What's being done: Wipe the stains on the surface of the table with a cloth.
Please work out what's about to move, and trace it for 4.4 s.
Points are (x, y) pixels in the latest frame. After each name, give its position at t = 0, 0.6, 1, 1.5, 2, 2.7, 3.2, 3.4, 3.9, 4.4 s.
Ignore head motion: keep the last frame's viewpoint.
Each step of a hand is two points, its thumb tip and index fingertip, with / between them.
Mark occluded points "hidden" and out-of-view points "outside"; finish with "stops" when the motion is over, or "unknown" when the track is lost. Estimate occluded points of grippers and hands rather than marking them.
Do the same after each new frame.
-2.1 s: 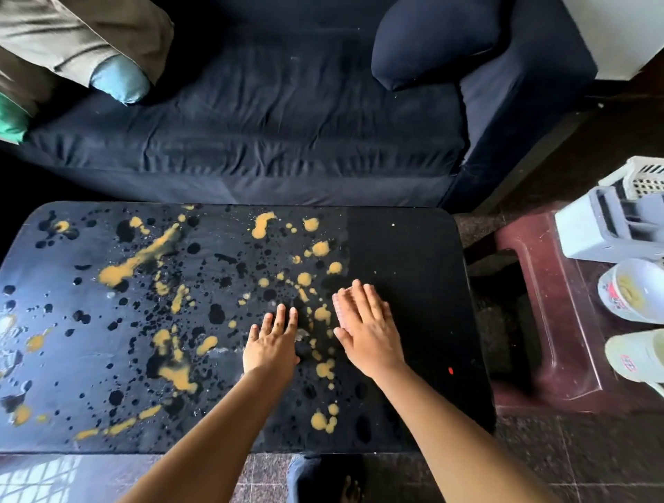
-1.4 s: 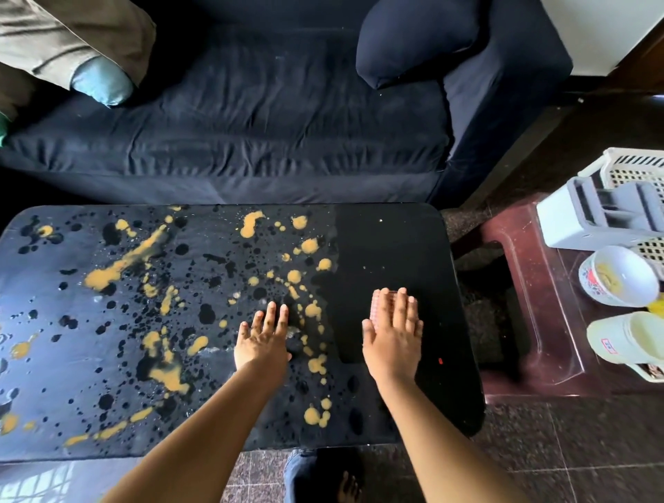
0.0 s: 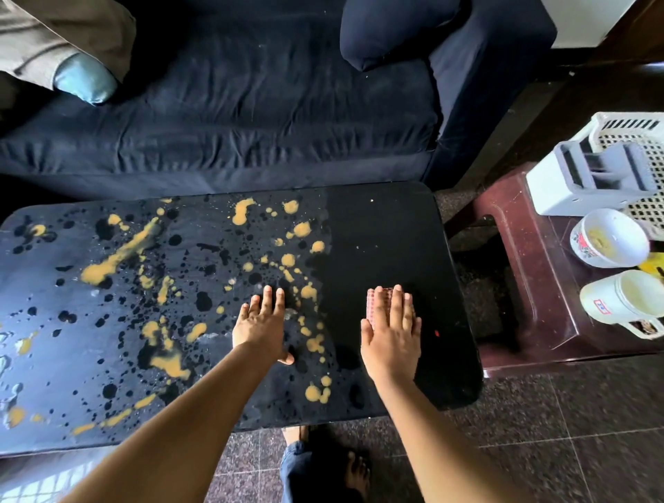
red and white checkered cloth: (381, 308) (368, 322) (381, 333) (351, 368) (352, 386) (420, 387) (467, 345) (444, 325) (466, 264) (333, 202)
left hand: (294, 356)/(276, 283) (293, 357)/(275, 284) (292, 359)/(275, 288) (291, 354)/(277, 302) (291, 355)/(278, 302) (292, 355)/(280, 302) (294, 353)/(280, 301) (294, 355)/(279, 302) (292, 350)/(277, 298) (267, 244)/(264, 216)
right hand: (368, 326)/(385, 294) (352, 340)/(367, 305) (362, 348)/(383, 317) (340, 388)/(347, 349) (341, 413)/(345, 368) (409, 415)/(418, 374) (464, 370)/(476, 341) (434, 345)/(439, 313) (464, 279)/(474, 258) (330, 213)/(338, 194)

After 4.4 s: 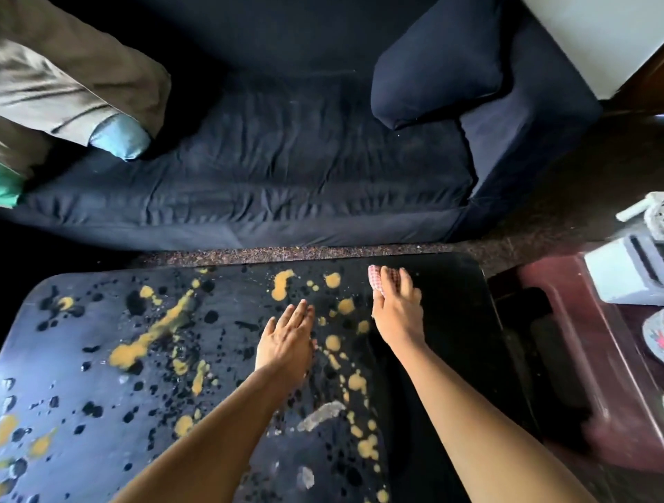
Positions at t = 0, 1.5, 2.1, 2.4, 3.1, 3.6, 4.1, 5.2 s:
red and white checkered cloth: (381, 280) (352, 274) (357, 273) (348, 276) (339, 277) (321, 296) (341, 316) (331, 337)
left hand: (313, 330)/(309, 296) (297, 328)/(308, 290) (298, 329)/(307, 291) (298, 329)/(307, 291) (296, 329)/(306, 292) (297, 329)/(301, 292) (310, 367)/(305, 308) (304, 371)/(292, 309)
right hand: (379, 293)/(385, 271) (348, 281)/(357, 248) (349, 279)/(369, 250) (344, 284)/(352, 250) (327, 287)/(347, 255) (316, 311)/(320, 276) (343, 331)/(347, 295) (326, 356)/(338, 319)

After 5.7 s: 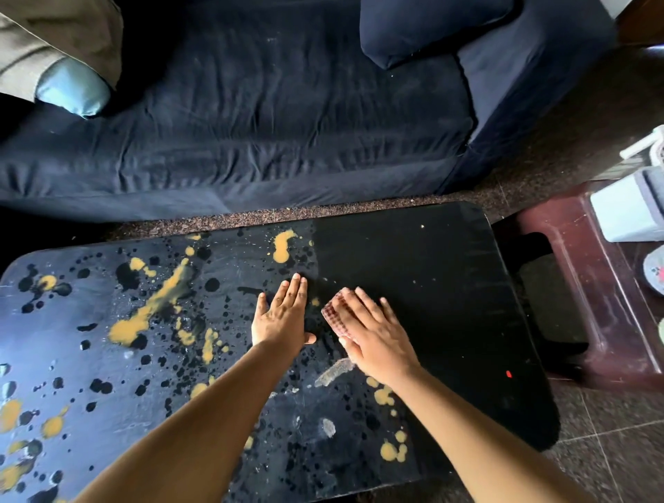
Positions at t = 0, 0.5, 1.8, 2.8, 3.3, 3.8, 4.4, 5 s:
red and white checkered cloth: (341, 314) (341, 315) (345, 363) (387, 378) (390, 395) (394, 418) (398, 439) (437, 440)
left hand: (313, 329)/(298, 271) (313, 330)/(297, 275) (310, 409)/(302, 363) (313, 414)/(305, 363) (316, 420)/(306, 365) stops
right hand: (347, 338)/(340, 302) (343, 336)/(347, 300) (351, 391)/(352, 348) (387, 402)/(389, 358) (385, 420)/(393, 377) (389, 447)/(403, 404) (386, 469)/(403, 423) (436, 485)/(437, 428)

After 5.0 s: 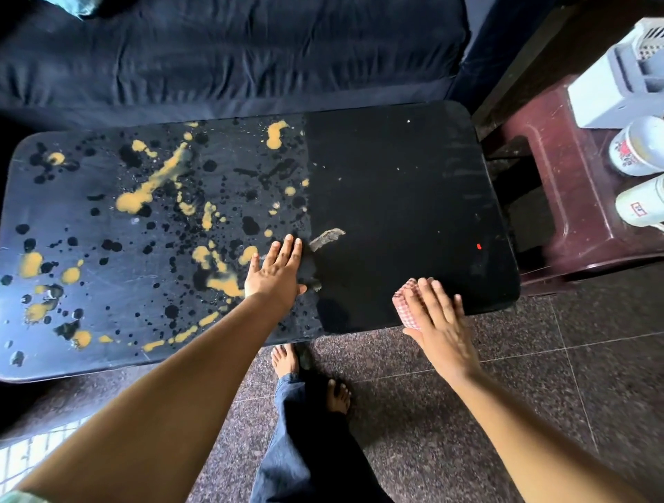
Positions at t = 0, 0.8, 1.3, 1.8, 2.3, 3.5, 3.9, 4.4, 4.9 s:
red and white checkered cloth: (412, 303) (412, 306) (291, 326) (369, 309) (325, 211) (249, 131) (264, 127) (246, 126) (260, 136)
left hand: (303, 281)/(295, 235) (304, 280)/(295, 234) (300, 279)/(294, 233) (301, 277)/(292, 232) (249, 213)/(243, 177) (253, 190)/(226, 130) (252, 189)/(225, 130) (246, 191)/(217, 136) (250, 190)/(219, 136)
right hand: (410, 342)/(412, 289) (434, 339)/(411, 291) (309, 347)/(285, 318) (380, 340)/(366, 296) (318, 208)/(333, 180) (243, 140)/(252, 120) (257, 139)/(267, 109) (244, 140)/(241, 107) (259, 150)/(259, 118)

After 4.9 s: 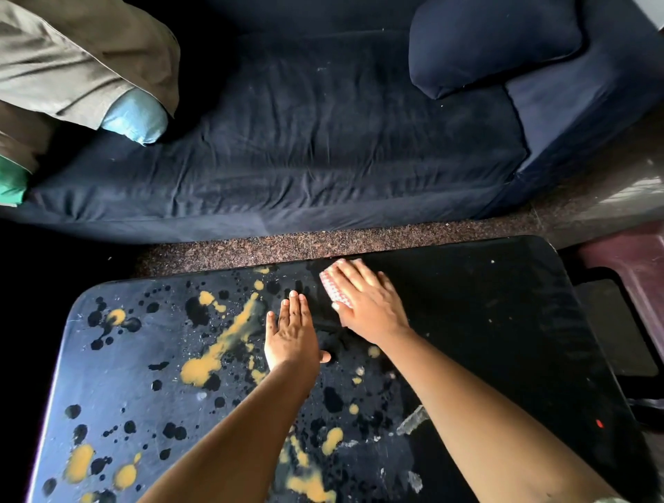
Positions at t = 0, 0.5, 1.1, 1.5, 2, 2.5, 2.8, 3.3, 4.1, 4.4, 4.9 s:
red and white checkered cloth: (338, 287) (375, 280) (329, 290) (325, 268) (343, 311) (385, 315) (344, 345) (357, 362) (338, 389) (375, 376) (358, 395)
left hand: (328, 350)/(295, 291) (326, 351)/(294, 290) (327, 350)/(295, 290) (325, 352)/(295, 291) (324, 349)/(298, 293) (328, 348)/(297, 291) (325, 351)/(300, 300) (315, 391)/(299, 329) stops
right hand: (338, 304)/(336, 267) (365, 298)/(376, 264) (326, 312)/(328, 277) (313, 280)/(321, 243) (346, 331)/(342, 292) (383, 337)/(385, 299) (347, 369)/(340, 329) (362, 389)/(357, 345) (339, 416)/(330, 373) (362, 403)/(371, 357) (350, 424)/(352, 376)

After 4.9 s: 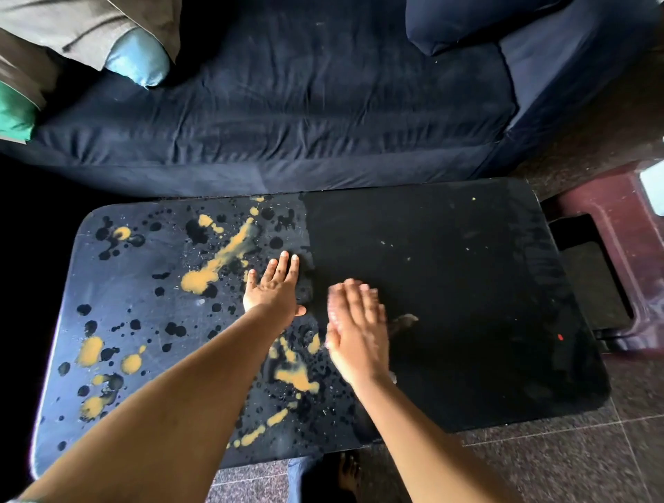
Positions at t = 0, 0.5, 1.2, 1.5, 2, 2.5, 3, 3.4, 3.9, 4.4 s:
red and white checkered cloth: (342, 304) (330, 325) (381, 328) (333, 350) (353, 358) (376, 364) (370, 383) (375, 390) (371, 401) (345, 404)
left hand: (303, 302)/(291, 252) (303, 303)/(290, 253) (303, 305)/(290, 255) (302, 307)/(288, 266) (301, 411)/(255, 355) (306, 421)/(259, 354) (304, 420)/(261, 352) (305, 421)/(261, 352) (303, 423)/(260, 354) (296, 410)/(256, 352)
right hand: (334, 327)/(338, 290) (327, 346)/(325, 306) (372, 347)/(386, 310) (339, 375)/(331, 332) (354, 384)/(353, 342) (370, 389)/(380, 347) (357, 407)/(371, 361) (368, 420)/(379, 374) (361, 427)/(375, 383) (328, 428)/(345, 386)

